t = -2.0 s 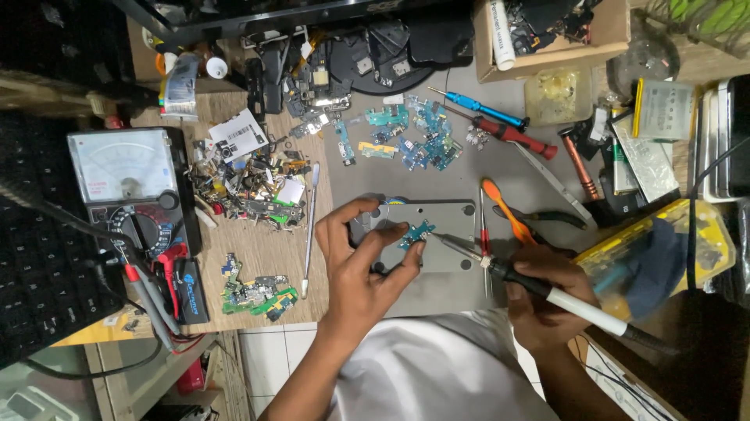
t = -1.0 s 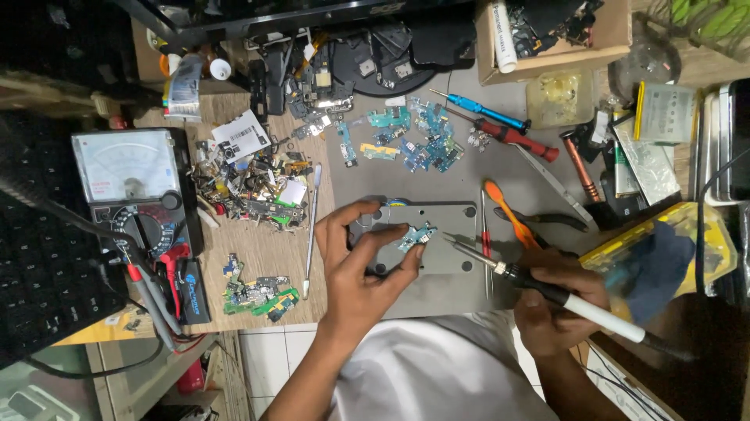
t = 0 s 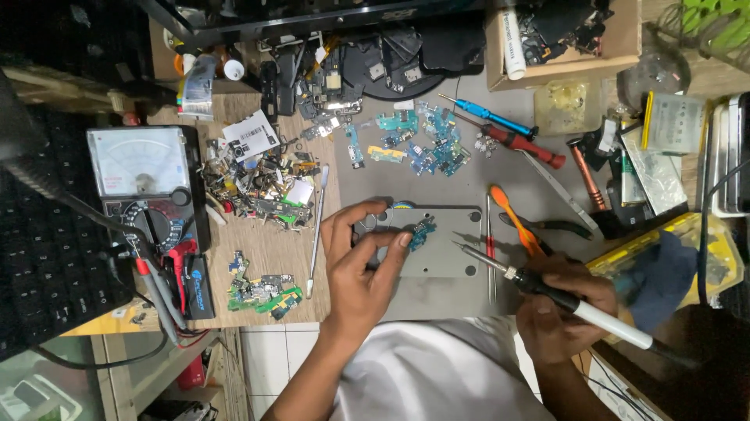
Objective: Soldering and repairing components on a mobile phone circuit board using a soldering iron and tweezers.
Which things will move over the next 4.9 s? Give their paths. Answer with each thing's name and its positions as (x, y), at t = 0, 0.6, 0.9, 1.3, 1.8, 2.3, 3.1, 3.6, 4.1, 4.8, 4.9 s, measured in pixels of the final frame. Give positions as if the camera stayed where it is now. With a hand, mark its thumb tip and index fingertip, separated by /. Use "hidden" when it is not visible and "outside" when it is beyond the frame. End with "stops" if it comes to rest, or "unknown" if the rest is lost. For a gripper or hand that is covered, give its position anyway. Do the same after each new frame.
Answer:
black and white soldering iron: (577, 306) (699, 211) (664, 175) (669, 168) (669, 164) (681, 170) outside outside outside outside outside
left hand: (404, 234)/(404, 237) (409, 237)/(406, 241) (408, 238)/(405, 240) (408, 236)/(405, 239) (410, 235)/(406, 239) (409, 237)/(407, 239) (434, 249)/(425, 232) (430, 247)/(425, 229) stops
right hand: (543, 295)/(550, 281) (654, 190)/(680, 175) (628, 158)/(646, 151) (626, 158)/(642, 154) (636, 147)/(655, 136) (661, 155)/(683, 146) outside outside outside outside outside

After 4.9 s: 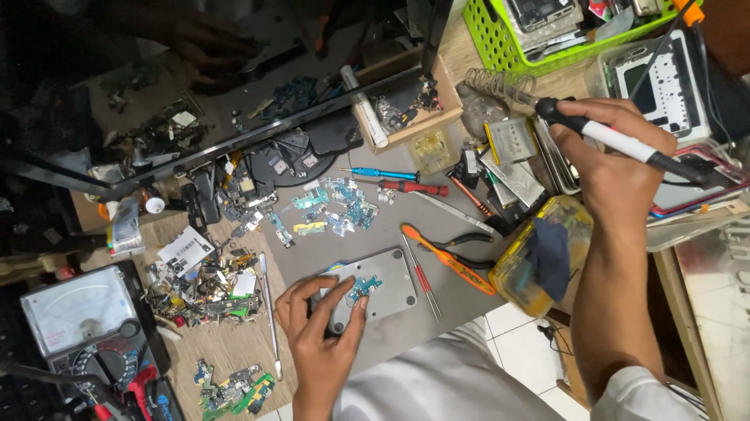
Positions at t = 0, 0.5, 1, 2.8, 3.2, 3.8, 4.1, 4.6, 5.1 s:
black and white soldering iron: (586, 126) (589, 130) (561, 145) hidden (574, 127) (542, 134) stops
red-handled tweezers: (422, 278) (422, 278) (422, 278) (422, 278) (422, 278) (422, 278) (422, 278) (417, 276) (406, 271)
left hand: (362, 296)/(352, 279) (363, 296)/(352, 278) (361, 295)/(351, 281) (365, 305)/(342, 275) (376, 312)/(343, 273) (362, 313)/(344, 291) (358, 309)/(345, 303) (364, 304)/(350, 280) (364, 304)/(348, 275)
right hand: (557, 125)/(565, 103) (553, 127)/(563, 111) (556, 131)/(568, 118) (582, 138)/(589, 115) (557, 123)/(571, 111) (529, 197)/(546, 199) (446, 261)/(445, 250) (430, 307)/(431, 274) (451, 220)/(453, 200)

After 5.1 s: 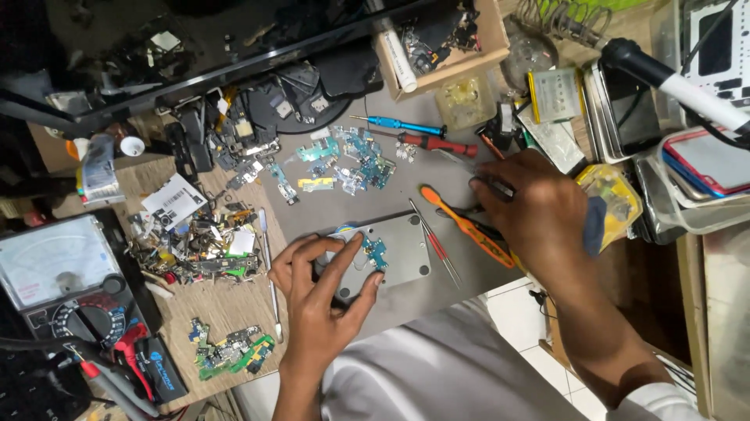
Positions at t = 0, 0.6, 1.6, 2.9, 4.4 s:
silver curved tweezers: (483, 175) (494, 219) (450, 265) (436, 263) (444, 266)
left hand: (377, 270)/(362, 238) (382, 270)/(364, 246) (362, 245)/(354, 226) (378, 251)/(372, 234) (363, 251)/(359, 235)
right hand: (477, 183)/(483, 160) (496, 237)/(498, 220) (457, 280)/(449, 279) (442, 275)/(432, 274) (445, 283)/(439, 278)

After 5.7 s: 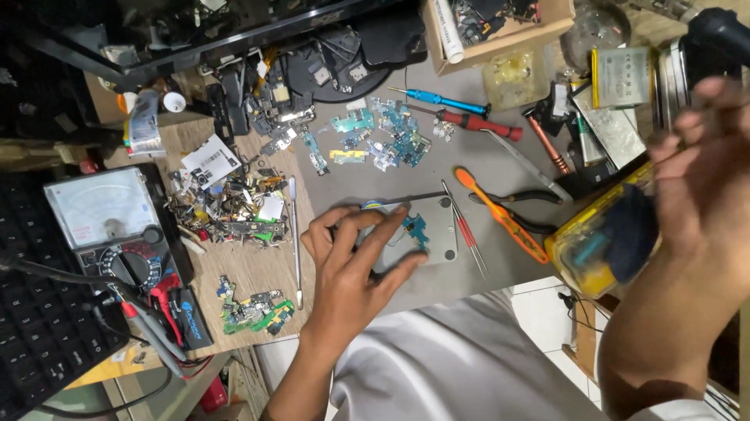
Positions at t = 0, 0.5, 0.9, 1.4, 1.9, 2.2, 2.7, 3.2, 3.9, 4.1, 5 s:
black and white soldering iron: (736, 37) (732, 41) (653, 137) (554, 259) (526, 271) (526, 259) (523, 275) (529, 276) (523, 275) (520, 273) (549, 265)
small blue circuit board: (415, 229) (412, 225) (412, 225) (409, 227) (407, 225) (401, 225) (401, 228) (408, 229) (400, 219) (400, 219) (399, 225)
left hand: (426, 254)/(404, 212) (400, 248)/(396, 236) (381, 259)/(389, 227) (415, 248)/(395, 210) (412, 242)/(395, 207) (409, 241)/(391, 213) (408, 246)/(392, 215) (408, 243)/(396, 217) (406, 236)/(388, 214) stops
right hand: outside/(721, 91) outside/(719, 56) unknown

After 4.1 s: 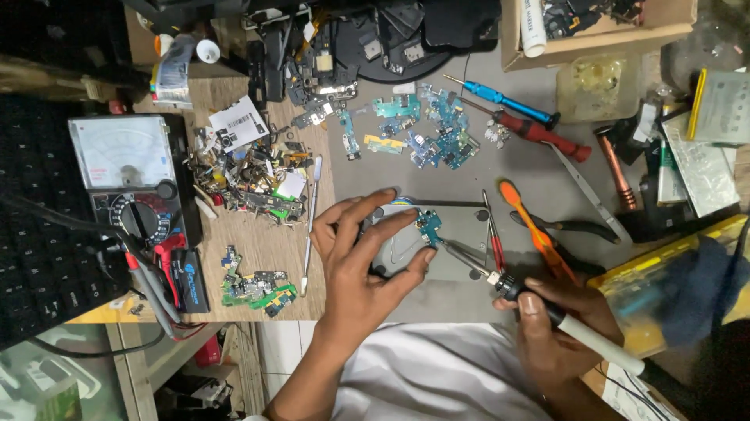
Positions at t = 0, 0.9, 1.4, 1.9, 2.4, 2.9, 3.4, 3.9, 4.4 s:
black and white soldering iron: (562, 322) (615, 310) outside (728, 163) (728, 158) (713, 159) stops
right hand: (526, 292)/(520, 292) (611, 294)/(606, 299) outside (687, 140)/(714, 120) (684, 138)/(711, 116) (675, 134)/(699, 115) (671, 134)/(698, 115) (668, 135)/(690, 118) (667, 134)/(688, 119)

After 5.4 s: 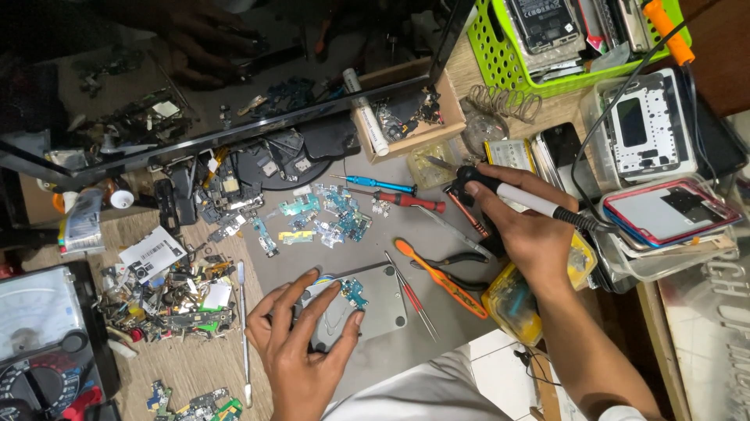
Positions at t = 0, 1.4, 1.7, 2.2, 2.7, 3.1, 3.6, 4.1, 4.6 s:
black and white soldering iron: (499, 188) (613, 132) (603, 129) (597, 144) (591, 152) (591, 154) (593, 152) (587, 151) (601, 151)
right hand: (473, 182)/(481, 171) (587, 111)/(593, 115) (575, 111)/(585, 111) (562, 136)/(572, 119) (556, 146)/(566, 124) (555, 147)/(563, 127) (557, 146)/(569, 125) (553, 144)/(564, 125) (559, 147)/(576, 128)

